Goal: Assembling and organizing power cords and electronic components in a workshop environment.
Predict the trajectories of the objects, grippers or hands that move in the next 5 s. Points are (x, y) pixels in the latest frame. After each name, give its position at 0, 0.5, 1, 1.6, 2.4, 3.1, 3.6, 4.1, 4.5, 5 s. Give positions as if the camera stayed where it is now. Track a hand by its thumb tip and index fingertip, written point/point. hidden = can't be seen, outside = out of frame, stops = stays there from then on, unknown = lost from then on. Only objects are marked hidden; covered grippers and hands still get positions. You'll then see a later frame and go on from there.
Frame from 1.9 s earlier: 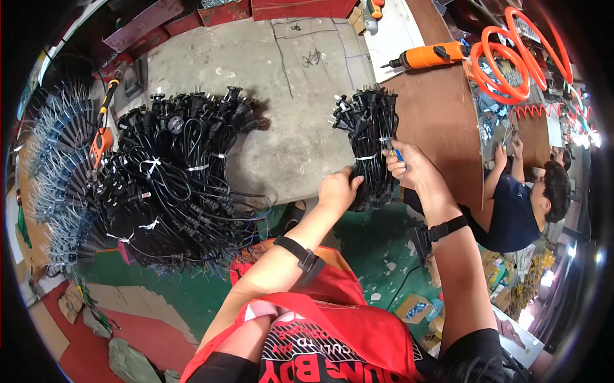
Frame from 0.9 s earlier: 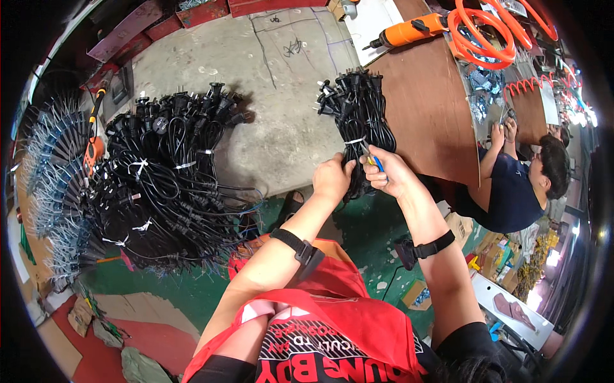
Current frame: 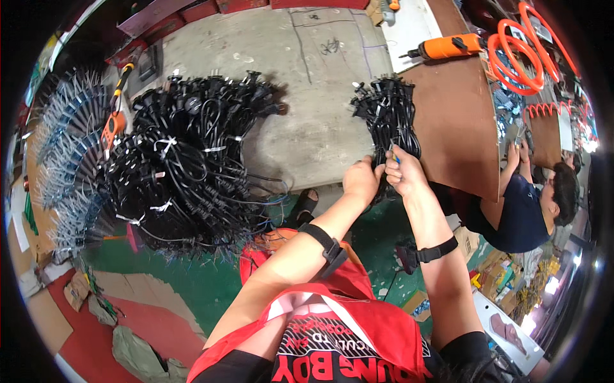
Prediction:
blue and yellow snips: (394, 156) (323, 162) hidden hidden hidden hidden (366, 173) (360, 160) (345, 167) (355, 165)
bunch of black power cords: (163, 177) (163, 177) (170, 174) (158, 182) (365, 134) (362, 137) (357, 134) stops
left hand: (382, 169)/(370, 165) (204, 211)/(195, 197) (160, 207)/(145, 205) (163, 224)/(160, 207) (341, 157)/(330, 148) (341, 154)/(313, 140) (293, 199)/(289, 180) (124, 225)/(122, 197) (40, 221)/(40, 198) (52, 210)/(51, 187)
right hand: (396, 145)/(388, 155) (297, 166)/(305, 162) (190, 164)/(204, 139) (190, 226)/(191, 196) (403, 150)/(406, 140) (376, 162)/(376, 167) (363, 156)/(352, 169) (361, 146)/(352, 156) (346, 151)/(337, 163) (350, 149)/(343, 164)

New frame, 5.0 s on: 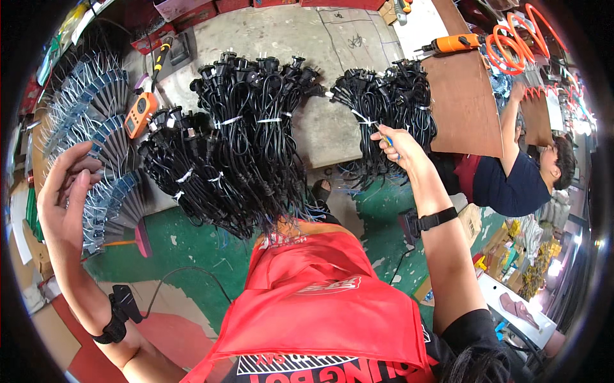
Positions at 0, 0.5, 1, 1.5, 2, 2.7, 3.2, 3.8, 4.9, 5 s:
blue and yellow snips: (386, 139) (382, 138) (374, 128) (437, 120) (431, 113) (429, 107) hidden hidden hidden hidden
left hand: (82, 174)/(85, 146) (105, 173)/(111, 147) (235, 166)/(247, 145) (360, 147)/(343, 137) (364, 130)/(348, 127) (359, 140)/(337, 128) (352, 149)/(335, 129) (334, 170)/(333, 148) (351, 164)/(353, 150) (350, 165)/(352, 151)
right hand: (381, 125)/(375, 139) (376, 127)/(372, 139) (372, 125)/(370, 136) (428, 118)/(432, 118) (432, 118)/(435, 114) (431, 112)/(434, 114) (485, 47)/(483, 46) (485, 22)/(485, 22) (477, 51)/(473, 39) (475, 49)/(471, 38)

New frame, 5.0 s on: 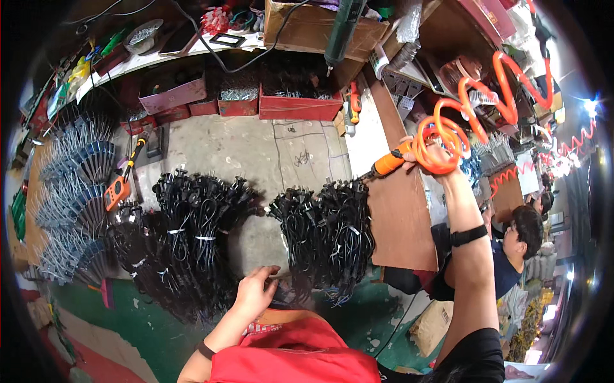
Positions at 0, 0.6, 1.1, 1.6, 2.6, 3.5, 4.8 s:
bunch of black power cords: (146, 257) (146, 257) (146, 257) (149, 262) (138, 252) (221, 268) (340, 224)
orange pneumatic screwdriver with coiled hose: (391, 161) (379, 99) (371, 101) stops
left hand: (273, 283)/(276, 270) (252, 300)/(254, 288) (142, 297)/(124, 286) (148, 274)/(127, 256) (136, 266)/(126, 256) (179, 293)/(174, 255) (322, 245)/(287, 219)
right hand: (407, 156)/(407, 143) (347, 78)/(345, 79) (446, 109)/(438, 111) (183, 270)/(178, 262) (151, 261)/(166, 253) (272, 297)/(271, 275) (371, 230)/(378, 218)

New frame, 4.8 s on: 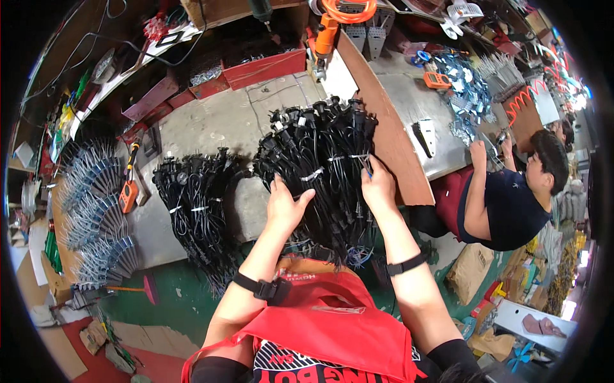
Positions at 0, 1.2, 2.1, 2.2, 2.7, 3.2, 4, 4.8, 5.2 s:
blue and yellow snips: (368, 167) (370, 174) (365, 167) (363, 161) (358, 168) (355, 171) (342, 168) (342, 178) (335, 181)
left hand: (312, 192)/(273, 173) (231, 252)/(214, 235) (232, 256)/(215, 238) (231, 257)/(214, 238) (231, 268)/(215, 250) (233, 275)/(221, 256) (236, 280)/(227, 260) (238, 289)/(229, 269) (240, 291)/(231, 273)
right hand: (365, 170)/(372, 156) (368, 157)/(357, 167) (361, 152)/(355, 161) (362, 153)/(357, 162) (352, 158)/(348, 170) (346, 158)/(345, 170) (340, 158)/(339, 169) (339, 164)/(331, 179) (329, 169)/(326, 184)

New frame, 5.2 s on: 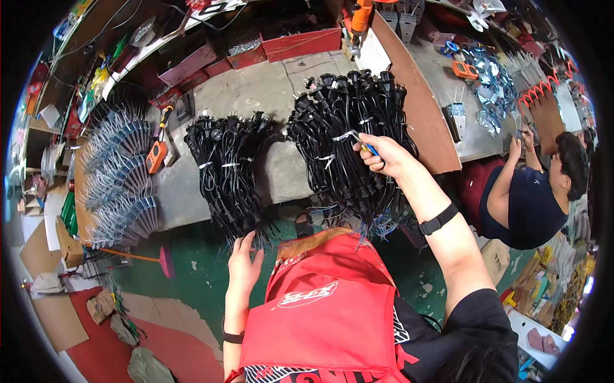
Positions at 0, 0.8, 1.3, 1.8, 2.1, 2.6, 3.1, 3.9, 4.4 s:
blue and yellow snips: (366, 146) (359, 152) (359, 152) (346, 174) (344, 173) (345, 175) (345, 174) (296, 164) (264, 158)
left hand: (260, 254)/(253, 234) (262, 250)/(256, 232) (260, 249)/(253, 230) (260, 245)/(254, 226) (257, 243)/(252, 223) (251, 243)/(247, 224) (230, 232)/(230, 219) (213, 179)/(202, 173) (210, 184)/(201, 173)
right hand: (361, 135)/(357, 149) (353, 140)/(350, 154) (352, 138)/(349, 150) (341, 161)/(335, 173) (341, 162)/(334, 174) (341, 162)/(334, 172) (339, 162)/(333, 172) (243, 175)/(250, 169) (250, 166)/(256, 159)

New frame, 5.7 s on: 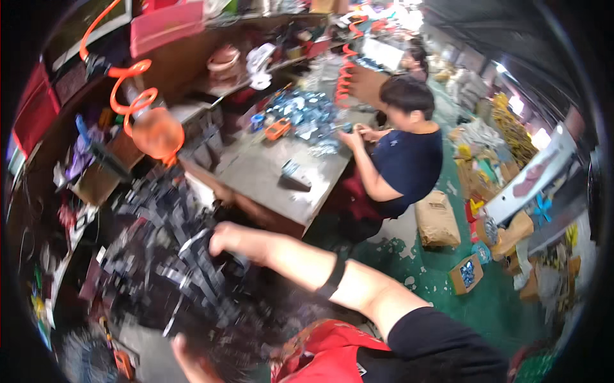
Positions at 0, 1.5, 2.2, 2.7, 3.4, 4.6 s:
blue and yellow snips: hidden (274, 218) (255, 205) (259, 212) (242, 243) (232, 254)
bunch of black power cords: (182, 268) (233, 253) (231, 255) (230, 257) (228, 265) (229, 267)
left hand: (183, 329)/(183, 303) (227, 269)/(216, 275) (236, 280)/(210, 278) (236, 279)/(212, 278) (237, 284)/(216, 278) (238, 281)/(219, 276)
right hand: (214, 249)/(205, 252) (266, 220)/(263, 212) (260, 213)/(260, 203) (263, 217)/(264, 212) (248, 242)/(248, 237) (239, 254)/(238, 248)

